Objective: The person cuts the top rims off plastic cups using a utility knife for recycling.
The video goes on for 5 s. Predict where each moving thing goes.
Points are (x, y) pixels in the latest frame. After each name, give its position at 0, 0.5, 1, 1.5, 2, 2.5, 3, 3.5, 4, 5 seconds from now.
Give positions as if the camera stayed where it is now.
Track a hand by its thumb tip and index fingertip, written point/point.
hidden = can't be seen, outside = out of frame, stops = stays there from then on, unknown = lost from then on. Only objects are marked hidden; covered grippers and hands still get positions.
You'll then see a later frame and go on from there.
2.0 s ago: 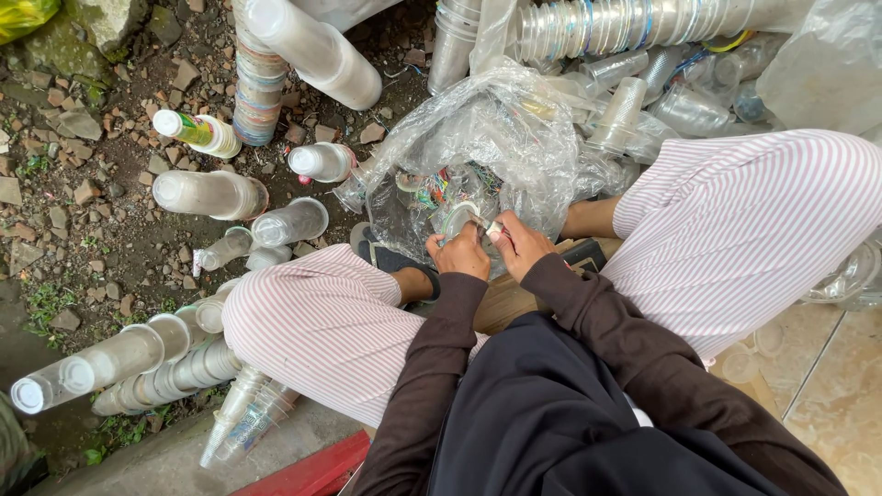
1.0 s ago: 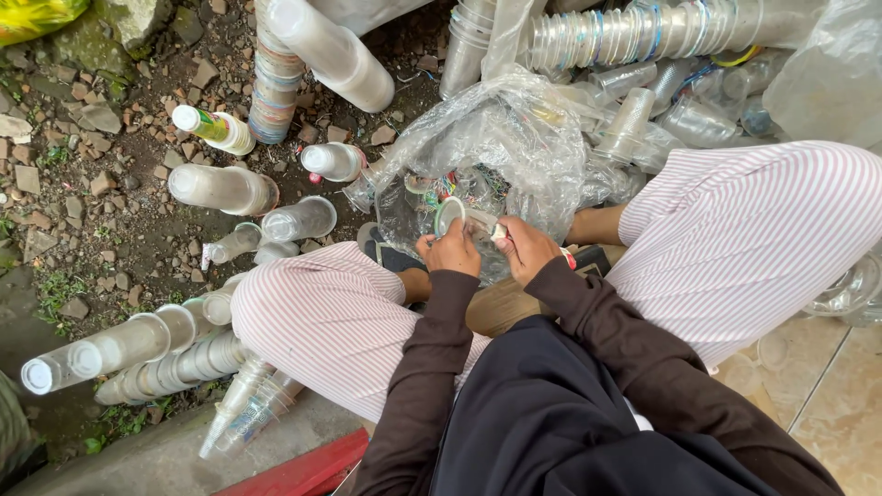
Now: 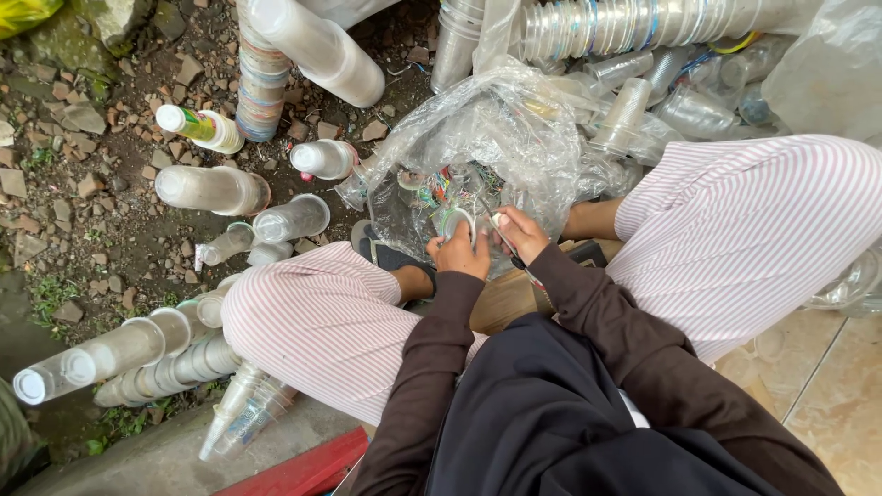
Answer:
clear plastic cup with green-edged rim: (453, 225) (449, 226) (452, 226) (459, 224) (488, 234) (467, 224) (456, 220) (486, 232) (492, 214) (477, 211)
red, white and blue utility knife: (514, 254) (509, 249) (510, 251) (521, 249) (529, 212) (523, 236) (519, 245) (530, 214) (534, 211) (521, 230)
left hand: (483, 232)/(473, 241) (470, 228)/(469, 244) (464, 237)/(465, 244) (481, 237)/(474, 243) (514, 251)/(507, 256) (486, 242)/(486, 243) (475, 238)/(475, 240) (499, 264)/(502, 255) (508, 234)/(511, 224) (465, 226)/(450, 199)
right hand: (506, 215)/(491, 216) (490, 249)/(485, 235) (486, 247)/(485, 230) (497, 245)/(496, 228) (519, 205)/(516, 196) (503, 229)/(500, 214) (495, 239)/(493, 223) (518, 206)/(519, 201) (517, 210)/(519, 210) (494, 226)/(507, 218)

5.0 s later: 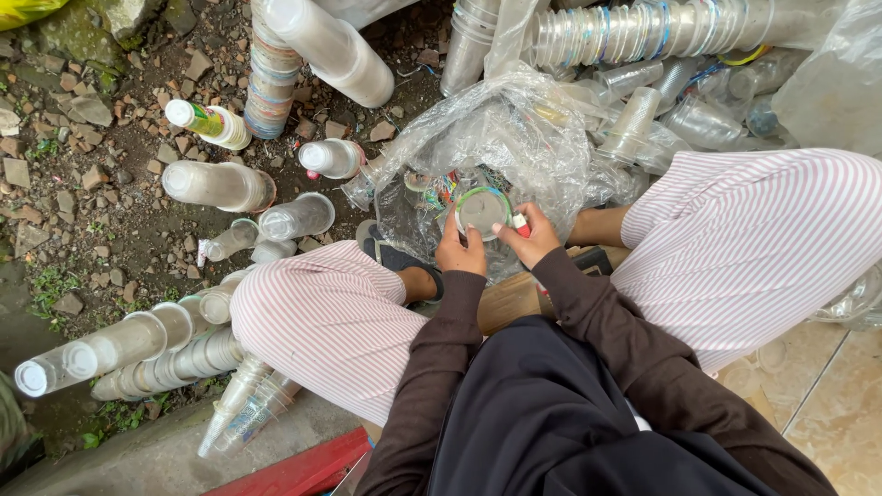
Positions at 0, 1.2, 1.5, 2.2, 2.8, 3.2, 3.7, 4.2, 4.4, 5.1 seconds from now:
clear plastic cup with green-edged rim: (481, 212) (456, 212) (450, 210) (451, 219) (452, 218) (455, 212) (448, 213) (458, 223) (454, 214) (459, 207)
left hand: (468, 226)/(454, 199) (473, 231)/(448, 238) (462, 225)/(458, 231) (468, 234)/(460, 245) (465, 234)/(452, 242) (465, 231)/(475, 244) (467, 232)/(478, 244) (473, 239)/(480, 247) (467, 235)/(476, 247) (461, 224)/(468, 249)
right hand: (498, 227)/(511, 219) (501, 232)/(503, 224) (494, 243)/(497, 229) (498, 239)/(500, 218) (496, 240)/(483, 222) (493, 241)/(479, 224) (492, 241)/(479, 220) (500, 235)/(492, 216) (501, 242)/(490, 220) (497, 239)/(484, 219)

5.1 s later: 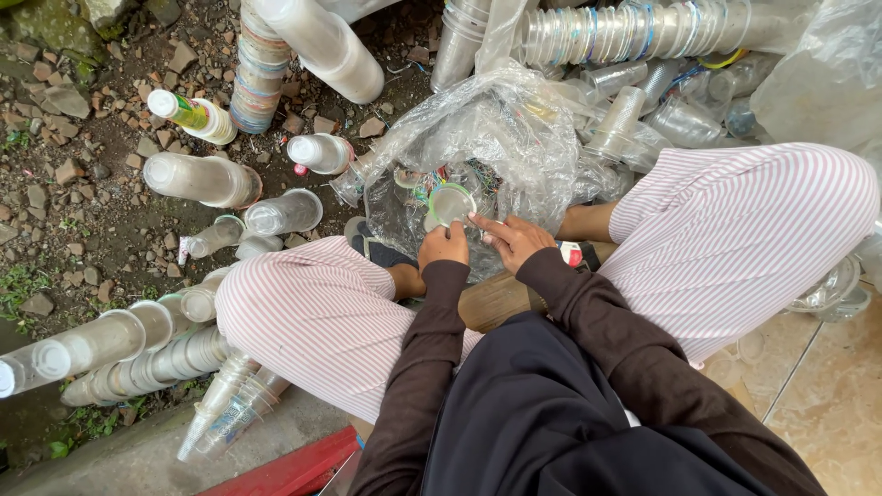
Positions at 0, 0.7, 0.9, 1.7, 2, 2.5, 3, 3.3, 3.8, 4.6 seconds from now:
clear plastic cup with green-edged rim: (449, 207) (452, 212) (449, 204) (445, 209) (441, 205) (441, 211) (443, 213) (449, 220) (453, 219) (464, 224)
red, white and blue utility knife: (515, 242) (519, 241) (511, 248) (539, 228) (509, 246) (516, 243) (516, 244) (521, 234) stops
left hand: (452, 224)/(458, 248) (461, 231)/(463, 248) (454, 226)/(460, 240) (451, 231)/(461, 245) (449, 225)/(460, 237) (454, 230)/(466, 245) (455, 233)/(467, 248) (461, 239)/(468, 254) stops
right hand: (487, 239)/(474, 219) (491, 237)/(483, 213) (487, 248)/(479, 221) (512, 211)/(497, 189) (488, 240)/(482, 207) (488, 239)/(478, 215) (488, 242)/(480, 222) (494, 235)/(488, 213) (505, 219)/(494, 196) (496, 225)/(483, 206)

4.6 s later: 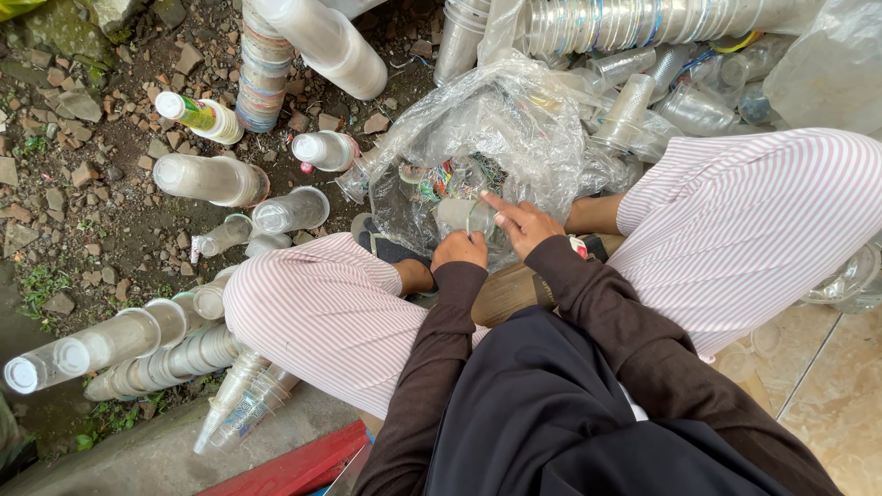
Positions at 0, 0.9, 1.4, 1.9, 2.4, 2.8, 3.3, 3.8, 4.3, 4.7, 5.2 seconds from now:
clear plastic cup with green-edged rim: (466, 218) (476, 204) (473, 207) (445, 203) (443, 213) (444, 205) (447, 207) (450, 215) (468, 238) (476, 248) (484, 225)
red, white and blue utility knife: (528, 231) (527, 215) (524, 215) (512, 237) (517, 225) (519, 235) (519, 234) (531, 225) (543, 217) (539, 221) (517, 221)
left hand: (468, 234)/(472, 253) (475, 225)/(478, 243) (474, 225)/(480, 233) (459, 218)/(461, 223) (457, 230)/(458, 236) (451, 225)/(450, 233) (452, 223)/(423, 216) (455, 229)/(450, 197) (457, 239)/(461, 219) (470, 262)/(462, 234) (477, 234)/(469, 210)
right hand: (498, 218)/(485, 199) (502, 218)/(505, 212) (495, 209)/(507, 194) (484, 235)/(481, 224) (492, 224)/(490, 208) (491, 238)/(485, 226) (491, 229)/(487, 222) (491, 233)/(493, 214) (499, 235)/(501, 216) (495, 241)/(499, 223) (501, 230)/(510, 218)

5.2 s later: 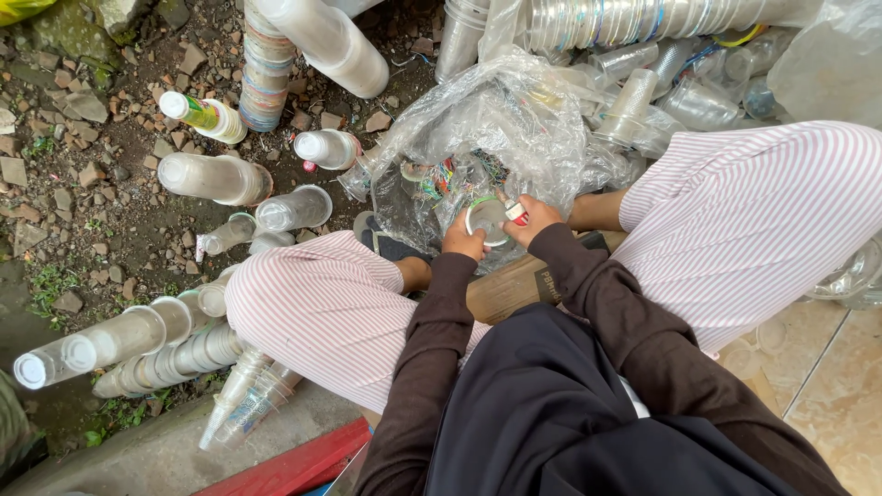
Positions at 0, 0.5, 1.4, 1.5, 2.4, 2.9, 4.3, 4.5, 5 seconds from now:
clear plastic cup with green-edged rim: (487, 222) (498, 203) (454, 202) (454, 202) (450, 205) (445, 208) (449, 198) (450, 202) (462, 221)
red, white and blue utility knife: (520, 218) (538, 222) (521, 230) (524, 229) (514, 233) (512, 232) (516, 234) (522, 228) (538, 217)
left hand: (479, 230)/(472, 207) (503, 217)/(460, 206) (461, 220)/(459, 227) (463, 220)/(461, 230) (463, 227)/(455, 238) (465, 220)/(471, 228) (455, 218)/(452, 228) (453, 220)/(450, 230) (459, 237)/(460, 241)
right hand: (504, 226)/(513, 214) (518, 207)/(524, 193) (493, 230)/(500, 217) (494, 230)/(501, 216) (489, 228)/(482, 204) (486, 232)/(491, 219) (488, 235)/(495, 219) (492, 231)/(501, 215) (496, 227)/(505, 209)

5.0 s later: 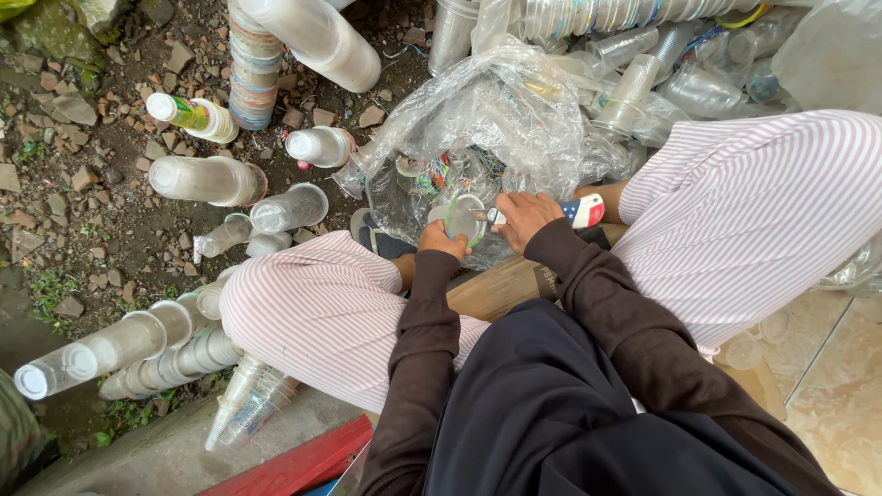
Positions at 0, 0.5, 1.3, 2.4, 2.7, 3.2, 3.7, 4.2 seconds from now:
clear plastic cup with green-edged rim: (460, 220) (484, 221) (448, 201) (471, 208) (478, 222) (479, 227) (455, 206) (442, 193)
red, white and blue utility knife: (537, 215) (518, 215) (510, 224) (525, 218) (524, 213) (522, 215) (516, 221) (512, 235)
left hand: (458, 237)/(459, 241) (474, 233)/(466, 240) (467, 215)/(462, 217) (497, 235)/(491, 218) (475, 214)/(453, 184) (450, 209)/(471, 230) (478, 217)/(461, 216) (457, 207)/(450, 217)
right hand: (495, 226)/(504, 208) (494, 221)/(499, 207) (488, 221)/(493, 207) (496, 212)/(500, 210) (505, 214)/(505, 207) (501, 207)/(502, 202) (491, 227)/(500, 191) (483, 236)/(494, 215)

